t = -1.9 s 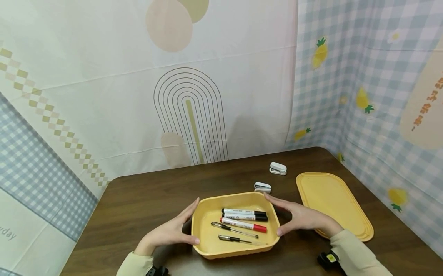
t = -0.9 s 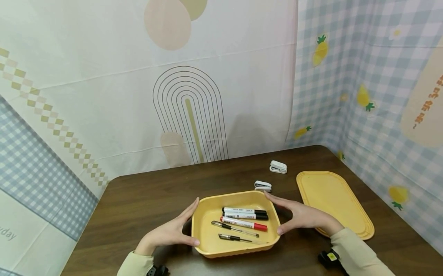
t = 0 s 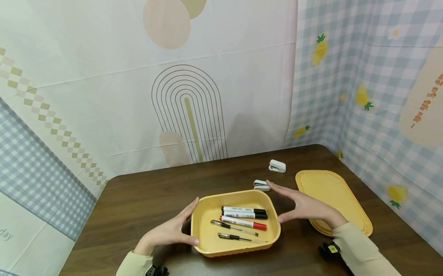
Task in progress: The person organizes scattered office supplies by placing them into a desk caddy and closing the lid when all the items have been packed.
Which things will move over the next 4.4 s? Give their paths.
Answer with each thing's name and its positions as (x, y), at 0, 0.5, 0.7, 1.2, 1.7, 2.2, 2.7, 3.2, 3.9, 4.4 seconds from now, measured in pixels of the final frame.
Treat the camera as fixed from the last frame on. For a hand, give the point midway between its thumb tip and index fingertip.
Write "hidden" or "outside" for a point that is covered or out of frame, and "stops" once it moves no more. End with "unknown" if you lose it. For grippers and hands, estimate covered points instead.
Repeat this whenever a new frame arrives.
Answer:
small white stapler: (278, 166) (278, 166) (278, 166) (278, 166) (278, 166) (278, 166) (276, 167) (277, 166) (276, 166) (277, 157)
right hand: (274, 200) (275, 181) (275, 173) (276, 154) (276, 148) (272, 150) (274, 159) (275, 164) (275, 164) (276, 156)

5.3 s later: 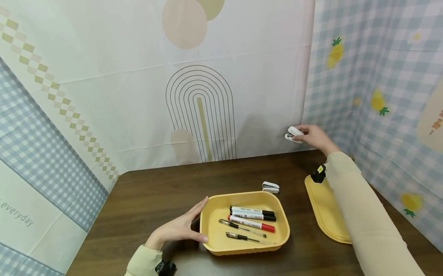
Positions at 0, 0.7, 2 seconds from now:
small white stapler: (294, 135) (282, 129) (225, 147)
right hand: (293, 133) (281, 128) (225, 148)

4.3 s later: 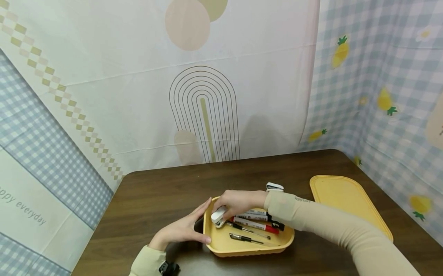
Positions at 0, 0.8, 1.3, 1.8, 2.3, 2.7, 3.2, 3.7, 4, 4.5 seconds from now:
right hand: (219, 218) (217, 219) (217, 215) (216, 212) (218, 195) (229, 182) (247, 168) (262, 169) (266, 174) (270, 181)

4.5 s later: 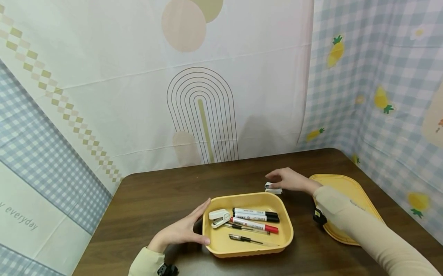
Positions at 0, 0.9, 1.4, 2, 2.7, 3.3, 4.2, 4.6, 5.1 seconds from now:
small white stapler: (273, 189) (273, 189) (274, 190) (274, 190) (274, 181) (267, 169) (235, 184) (225, 198) (221, 223)
right hand: (269, 181) (269, 184) (270, 187) (270, 189) (270, 178) (263, 168) (231, 184) (221, 199) (218, 223)

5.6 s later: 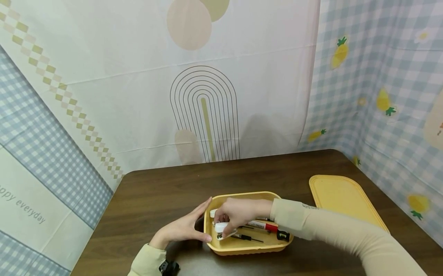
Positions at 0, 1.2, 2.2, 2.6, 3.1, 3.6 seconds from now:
small white stapler: (224, 230) (225, 239) stops
right hand: (221, 231) (223, 240) (225, 218) (238, 191) (271, 164) (308, 152)

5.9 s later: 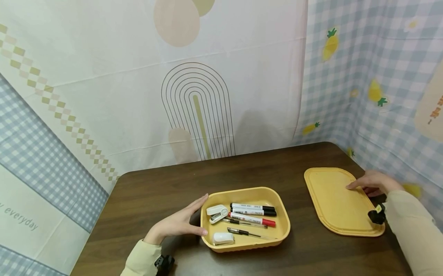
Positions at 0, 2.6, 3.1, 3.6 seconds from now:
yellow plastic lid: (343, 201) hidden hidden (310, 158)

